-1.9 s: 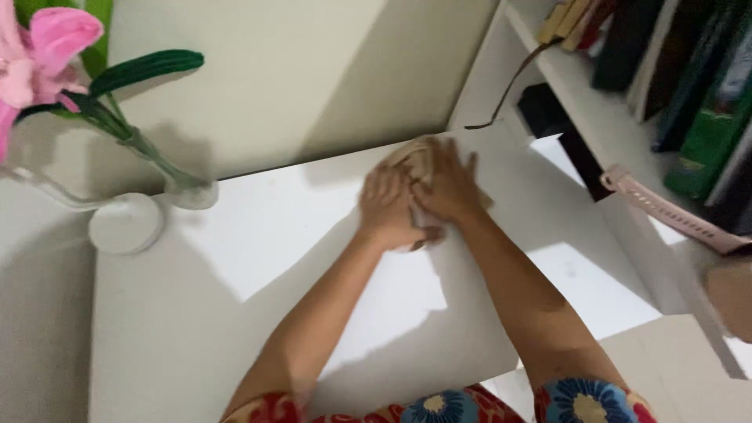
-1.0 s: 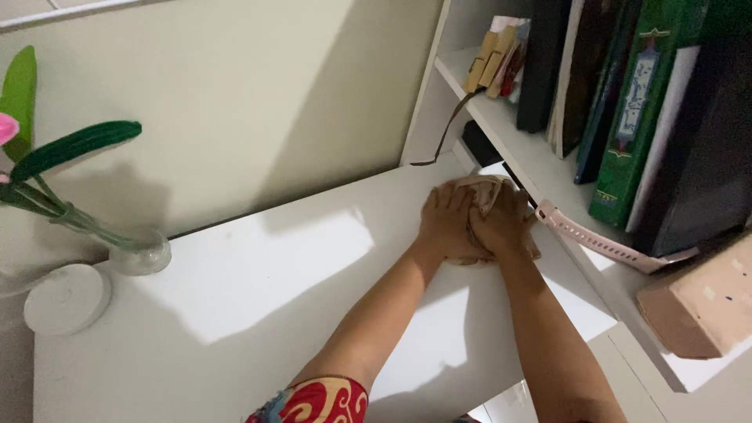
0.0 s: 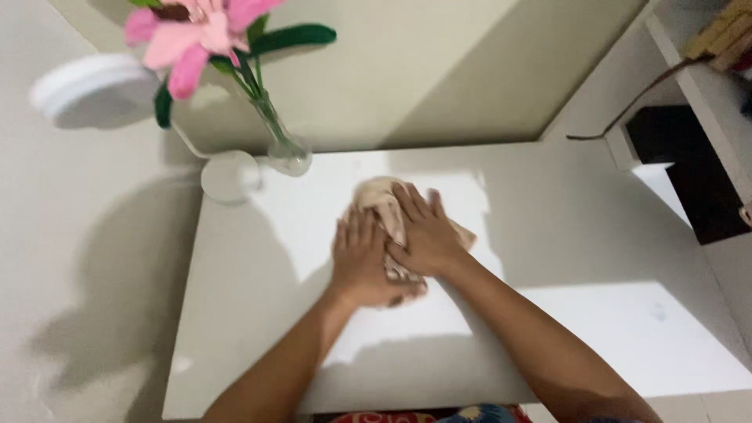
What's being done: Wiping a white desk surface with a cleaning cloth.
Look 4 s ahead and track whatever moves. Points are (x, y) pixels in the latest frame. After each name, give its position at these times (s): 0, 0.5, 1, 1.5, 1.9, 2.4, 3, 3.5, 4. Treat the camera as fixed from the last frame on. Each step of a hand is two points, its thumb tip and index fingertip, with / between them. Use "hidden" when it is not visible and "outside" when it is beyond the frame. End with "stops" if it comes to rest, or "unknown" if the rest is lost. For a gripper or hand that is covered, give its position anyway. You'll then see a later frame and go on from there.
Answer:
beige cleaning cloth: (394, 235) (367, 279) (318, 294) (270, 270) (333, 283) (433, 235) (481, 228) (535, 237) (575, 268)
left hand: (418, 288)/(375, 211) (385, 336)/(349, 251) (342, 360)/(290, 278) (310, 327)/(254, 259) (357, 346)/(329, 271) (439, 308)/(418, 214) (482, 298)/(468, 207) (531, 300)/(525, 214) (572, 350)/(560, 249)
right hand: (382, 240)/(390, 191) (353, 270)/(350, 225) (318, 298)/(308, 243) (263, 285)/(256, 233) (324, 297)/(319, 228) (422, 233)/(437, 182) (475, 219)/(487, 178) (528, 224)/(542, 193) (568, 258)/(572, 221)

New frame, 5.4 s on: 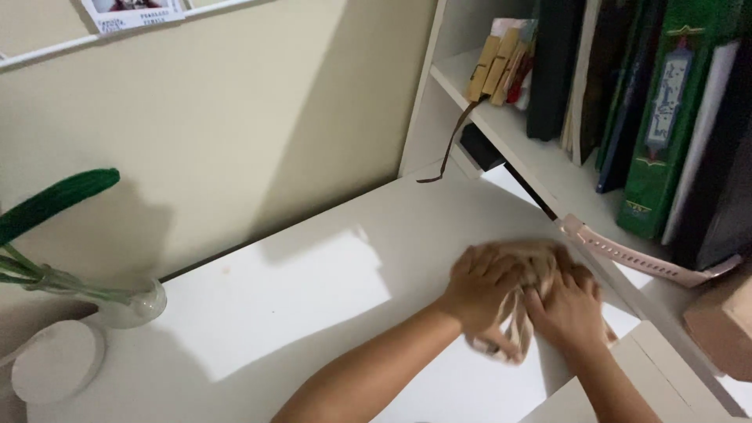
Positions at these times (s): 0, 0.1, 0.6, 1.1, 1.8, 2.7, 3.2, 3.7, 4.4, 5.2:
beige cleaning cloth: (525, 296) (511, 263) (376, 247) (262, 298) (167, 326) (243, 327) (277, 368) outside outside (242, 339)
left hand: (512, 366)/(520, 271) (519, 325)/(517, 248) (372, 318)/(368, 237) (287, 370)/(244, 289) (224, 373)/(158, 313) (279, 401)/(222, 320) outside/(265, 352) outside outside (252, 393)/(239, 327)
right hand: (527, 288)/(551, 266) (504, 244)/(524, 217) (383, 254)/(395, 206) (251, 298)/(250, 241) (174, 326)/(161, 278) (242, 322)/(229, 270) (287, 357)/(272, 305) outside/(166, 407) outside/(1, 411) (242, 344)/(240, 283)

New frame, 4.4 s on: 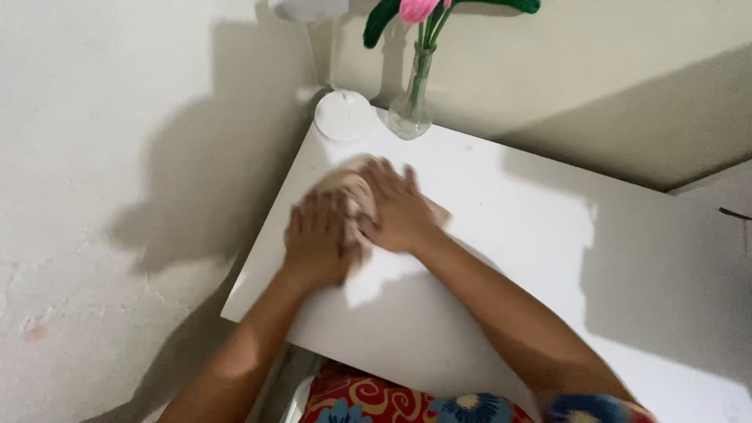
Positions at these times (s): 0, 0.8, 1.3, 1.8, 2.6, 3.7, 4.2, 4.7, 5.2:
beige cleaning cloth: (356, 211) (515, 250) (566, 259) (582, 251) (549, 258) (493, 252) (472, 236) (487, 334) (564, 302)
left hand: (362, 243)/(338, 195) (502, 295)/(514, 239) (548, 287)/(555, 238) (574, 280)/(574, 232) (533, 274)/(541, 234) (490, 265)/(488, 227) (466, 262)/(467, 222) (477, 351)/(482, 300) (559, 332)/(561, 282)
right hand: (356, 217)/(363, 169) (516, 254)/(540, 208) (575, 269)/(611, 227) (588, 248)/(616, 214) (552, 263)/(575, 229) (492, 263)/(509, 224) (472, 253)/(485, 208) (478, 341)/(486, 289) (558, 316)/(572, 278)

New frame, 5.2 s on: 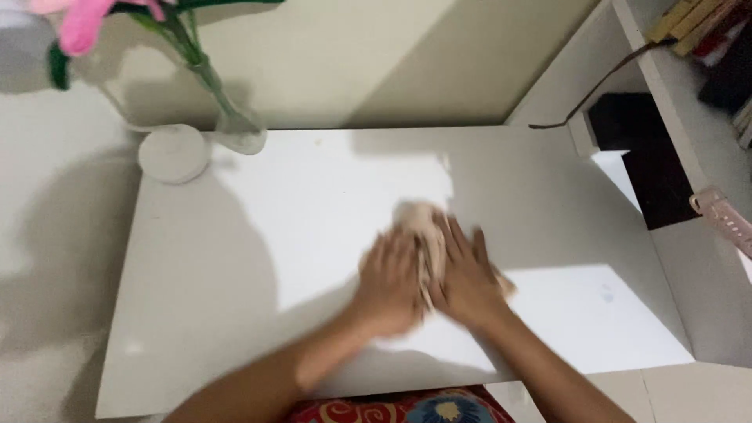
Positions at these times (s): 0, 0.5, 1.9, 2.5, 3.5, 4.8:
beige cleaning cloth: (425, 258) (488, 223) (498, 224) (355, 233) (284, 266) (228, 291)
left hand: (428, 288)/(419, 241) (489, 248)/(482, 205) (500, 276)/(495, 205) (367, 271)/(342, 207) (313, 316)/(272, 243) (277, 330)/(210, 251)
right hand: (423, 273)/(426, 234) (483, 231)/(497, 194) (492, 226)/(522, 179) (356, 225)/(369, 175) (271, 267)/(268, 217) (208, 322)/(196, 248)

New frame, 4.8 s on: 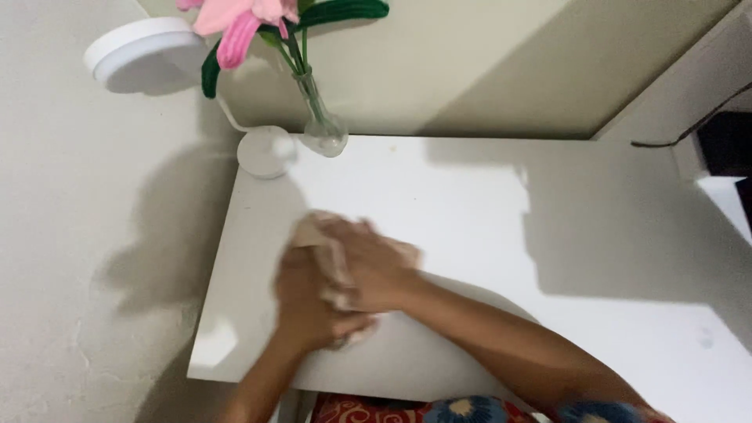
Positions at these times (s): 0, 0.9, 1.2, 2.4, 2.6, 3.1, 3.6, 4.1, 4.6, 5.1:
beige cleaning cloth: (336, 273) (466, 217) (486, 214) (611, 261) (649, 277) (526, 277) (454, 257) (442, 249) (412, 252) (396, 209)
left hand: (373, 313)/(320, 237) (483, 269)/(458, 191) (502, 271)/(479, 193) (613, 326)/(608, 231) (635, 333)/(648, 245) (518, 338)/(508, 251) (468, 312)/(439, 236) (458, 298)/(429, 223) (436, 289)/(397, 224) (429, 254)/(386, 199)
right hand: (322, 296)/(315, 232) (451, 247)/(462, 184) (470, 224)/(489, 182) (611, 263)/(643, 226) (649, 265)/(696, 235) (528, 277)/(550, 227) (455, 268)/(463, 219) (441, 245)/(441, 212) (415, 244)/(406, 194) (401, 212)/(402, 169)

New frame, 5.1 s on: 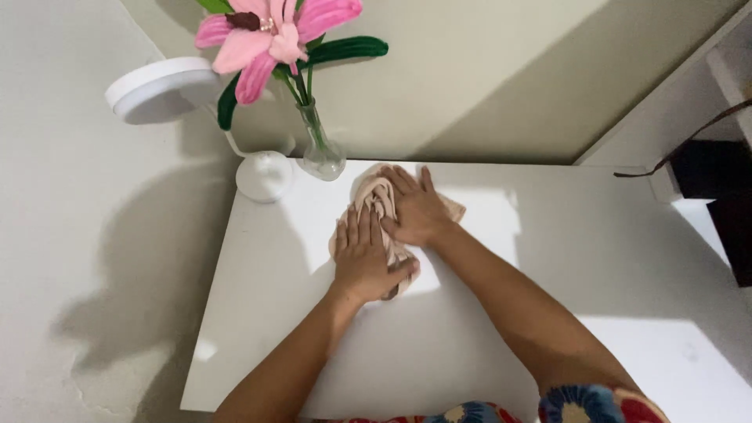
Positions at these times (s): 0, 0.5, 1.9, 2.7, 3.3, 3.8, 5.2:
beige cleaning cloth: (383, 226) (397, 274) (413, 308) (517, 295) (406, 255) (394, 240) (551, 315)
left hand: (415, 268)/(374, 217) (417, 325)/(382, 253) (419, 374)/(408, 294) (507, 348)/(516, 274) (421, 298)/(396, 238) (422, 280)/(393, 221) (549, 366)/(540, 279)
right hand: (388, 229)/(388, 188) (391, 277)/(389, 237) (422, 328)/(417, 287) (522, 308)/(535, 267) (411, 252)/(405, 218) (402, 240)/(395, 205) (561, 319)/(569, 281)

